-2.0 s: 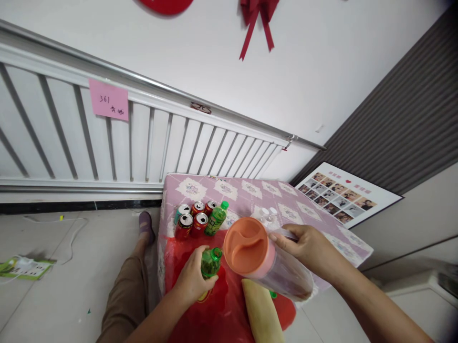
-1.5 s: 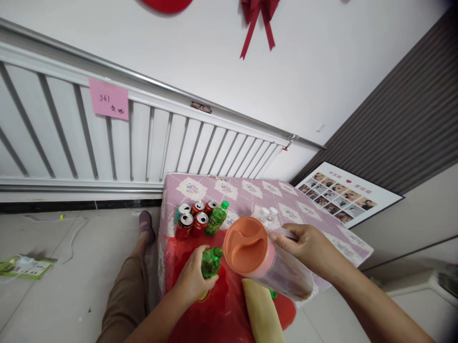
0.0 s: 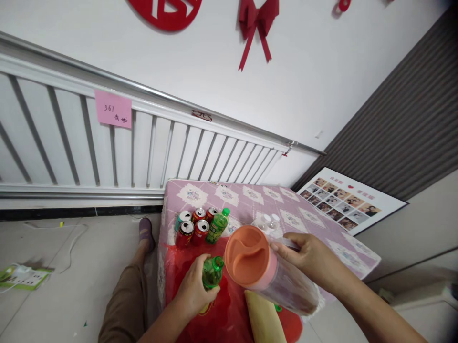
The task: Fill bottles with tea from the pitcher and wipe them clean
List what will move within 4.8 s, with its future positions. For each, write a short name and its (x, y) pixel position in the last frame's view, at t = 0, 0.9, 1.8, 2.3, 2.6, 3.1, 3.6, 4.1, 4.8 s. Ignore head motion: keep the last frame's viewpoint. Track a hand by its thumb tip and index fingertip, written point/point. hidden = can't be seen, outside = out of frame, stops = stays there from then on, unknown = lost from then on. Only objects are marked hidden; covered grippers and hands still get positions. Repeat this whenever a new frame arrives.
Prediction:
clear pitcher with orange lid: (269, 270) (269, 272) (250, 252) stops
green plastic bottle: (211, 273) (210, 275) (206, 278) (205, 280) (208, 281) (207, 279) (210, 283) (211, 276) (211, 274)
green bottle cap: (278, 309) (278, 309) (278, 309) (278, 309) (278, 308) (293, 311) (259, 329) (237, 267) (223, 266)
right hand: (269, 243)/(295, 255) (289, 245)/(304, 266) (268, 256)/(258, 259) (288, 296)/(285, 286) (277, 315)/(274, 296) (286, 308)/(283, 303) (254, 328)/(250, 310) (234, 269)/(235, 263) (222, 269)/(222, 257)

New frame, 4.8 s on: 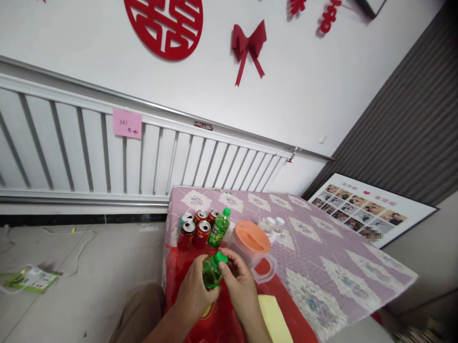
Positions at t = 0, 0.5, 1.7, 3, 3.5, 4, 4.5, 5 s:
green plastic bottle: (211, 272) (211, 272) (211, 274) (209, 275) (209, 278) (209, 277) (207, 280) (207, 285)
green bottle cap: (221, 258) (218, 257) (217, 256) (214, 257) (215, 259) (215, 259) (210, 258) (209, 258)
right hand: (220, 261)/(220, 251) (219, 262)/(216, 255) (208, 256)/(221, 254) (216, 263)/(217, 241) (210, 264)/(217, 250) (215, 262)/(215, 251) (240, 305)/(243, 286) (272, 332)/(281, 320)

